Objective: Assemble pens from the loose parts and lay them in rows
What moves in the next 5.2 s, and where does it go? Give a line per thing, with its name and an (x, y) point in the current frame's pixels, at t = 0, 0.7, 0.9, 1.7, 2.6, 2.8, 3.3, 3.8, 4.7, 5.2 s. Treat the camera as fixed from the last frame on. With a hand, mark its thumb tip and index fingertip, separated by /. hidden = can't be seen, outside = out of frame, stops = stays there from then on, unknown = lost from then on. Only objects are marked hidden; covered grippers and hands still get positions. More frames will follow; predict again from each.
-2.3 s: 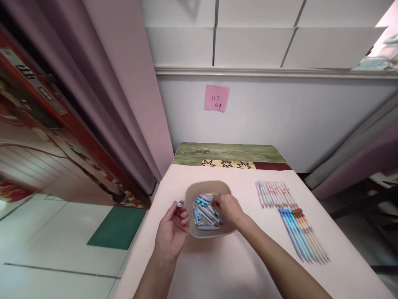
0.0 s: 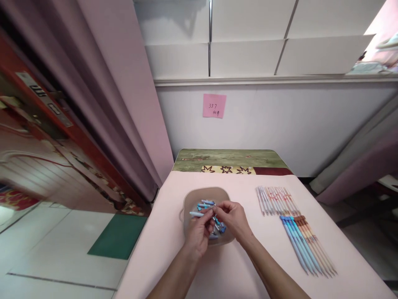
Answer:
light blue pen grip section: (197, 214) (195, 218) (195, 215) (195, 213) (196, 214) (197, 213) (197, 213) (190, 208) (205, 213) (203, 214)
left hand: (214, 210)/(212, 210) (213, 212)/(211, 209) (213, 211)/(212, 212) (213, 210)/(212, 213) (216, 212)/(214, 212) (216, 210)/(215, 212) (214, 209)/(215, 216) (207, 204)/(208, 207) (205, 210)/(210, 211) (204, 208)/(207, 216)
right hand: (214, 208)/(213, 212) (212, 208)/(212, 214) (213, 209)/(211, 213) (215, 210)/(212, 214) (218, 209)/(215, 210) (218, 208)/(218, 212) (219, 210)/(216, 209) (223, 199)/(223, 204) (219, 215)/(214, 213) (223, 213)/(222, 216)

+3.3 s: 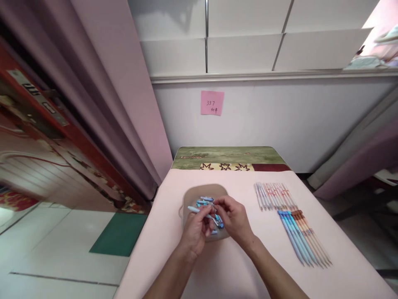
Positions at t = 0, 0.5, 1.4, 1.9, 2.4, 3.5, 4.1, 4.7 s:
light blue pen grip section: (195, 209) (189, 204) (203, 209) (202, 210) (186, 203) (189, 208) (200, 213) (199, 214)
left hand: (212, 205)/(213, 212) (205, 200)/(207, 204) (204, 206)/(209, 207) (203, 204)/(206, 212) (192, 209)/(189, 201) (188, 209)/(189, 206) (200, 213)/(202, 210) (201, 213)/(202, 213)
right hand: (217, 206)/(214, 205) (221, 195)/(222, 200) (217, 211)/(212, 209) (221, 208)/(220, 211) (223, 207)/(221, 207) (205, 205)/(204, 206) (210, 211)/(208, 211) (209, 214)/(208, 215)

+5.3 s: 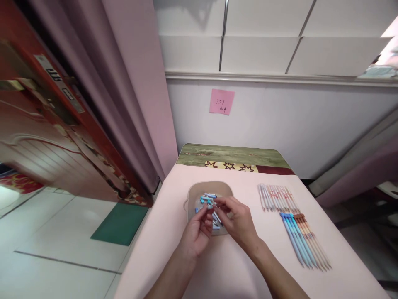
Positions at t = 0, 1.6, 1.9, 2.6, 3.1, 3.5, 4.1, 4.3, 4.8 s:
light blue pen grip section: (205, 208) (197, 199) (192, 201) (189, 203) (191, 203) (191, 203) (199, 202) (198, 202) (196, 202)
white pen refill: hidden hidden hidden hidden (220, 194) hidden hidden hidden (235, 216)
left hand: (207, 206)/(210, 205) (195, 199)/(198, 197) (190, 201)/(191, 201) (187, 201)/(189, 201) (189, 201)/(191, 201) (189, 202)/(190, 201) (204, 204)/(206, 202) (202, 203)/(204, 202) (200, 203)/(202, 200)
right hand: (218, 208)/(215, 203) (234, 196)/(231, 194) (226, 204)/(224, 205) unknown

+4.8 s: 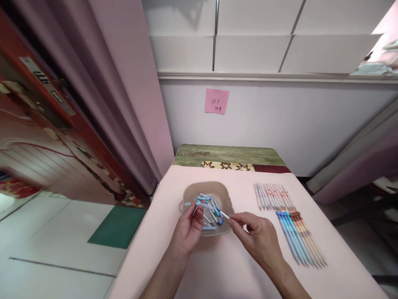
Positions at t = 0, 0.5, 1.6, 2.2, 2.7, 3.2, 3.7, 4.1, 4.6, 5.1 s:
light blue pen grip section: (190, 204) (189, 205) (197, 209) (197, 207) (196, 206) (195, 206) (203, 206) (202, 205) (192, 208) (189, 206)
white pen refill: (228, 217) (234, 222) (222, 217) (210, 211) stops
long pale blue pen barrel: (207, 207) (206, 208) (214, 212) (227, 218) (230, 217) (230, 218) (229, 217) (229, 217) (233, 217) (234, 219)
left hand: (194, 204)/(196, 202) (194, 206)/(195, 204) (203, 208)/(206, 206) (204, 206)/(206, 206) (201, 207)/(202, 205) (204, 207)/(202, 208) (213, 207)/(211, 208) (213, 206)/(212, 206) (197, 208)/(198, 207) (198, 206)/(198, 205)
right hand: (231, 222)/(228, 221) (233, 221)/(229, 222) (223, 221)/(218, 211) (227, 220)/(224, 215) (229, 219)/(226, 215) (228, 219)/(226, 216) (228, 218)/(229, 215) (229, 219)/(230, 217) (232, 219)/(231, 218) (231, 219)/(232, 220)

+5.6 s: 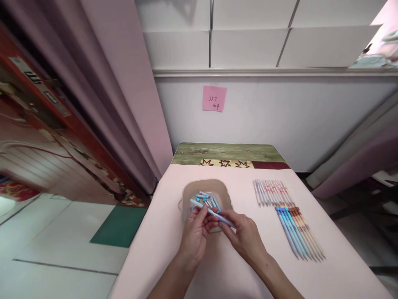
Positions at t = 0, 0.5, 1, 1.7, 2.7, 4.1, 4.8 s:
light blue pen grip section: (198, 204) (193, 204) (193, 207) (177, 206) (182, 207) (206, 204) (198, 194)
white pen refill: (210, 211) (213, 214) (216, 216) (209, 193) stops
bright blue pen grip section: hidden hidden hidden hidden hidden (229, 202) (218, 205)
left hand: (208, 206)/(208, 206) (200, 206)/(201, 204) (198, 208)/(198, 206) (174, 206)/(178, 203) (186, 210)/(186, 205) (207, 199)/(210, 201) (204, 199)/(202, 193)
right hand: (222, 223)/(219, 218) (229, 223)/(221, 219) (225, 220)/(220, 219) (214, 196)/(214, 198) (207, 195)/(208, 196) (231, 200)/(229, 203) (220, 201)/(218, 204)

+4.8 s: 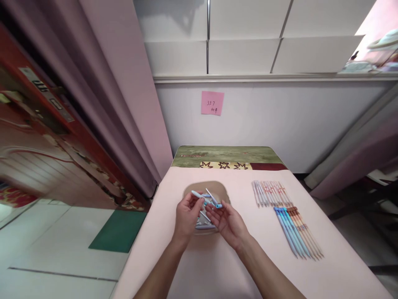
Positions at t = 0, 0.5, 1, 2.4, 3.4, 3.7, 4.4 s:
bright blue pen grip section: (218, 205) (221, 205) (216, 203) (176, 206) (178, 206) (178, 207) (202, 209)
left hand: (204, 199)/(202, 194) (202, 202)/(203, 201) (212, 213)/(209, 200) (175, 204)/(177, 202) (177, 206)/(179, 203) (177, 206)/(179, 203) (203, 208)/(207, 209)
right hand: (220, 201)/(218, 205) (223, 198)/(223, 205) (218, 203)/(218, 202) (222, 196)/(221, 202) (201, 211)/(201, 210) (195, 221)/(196, 222) (213, 205)/(214, 207)

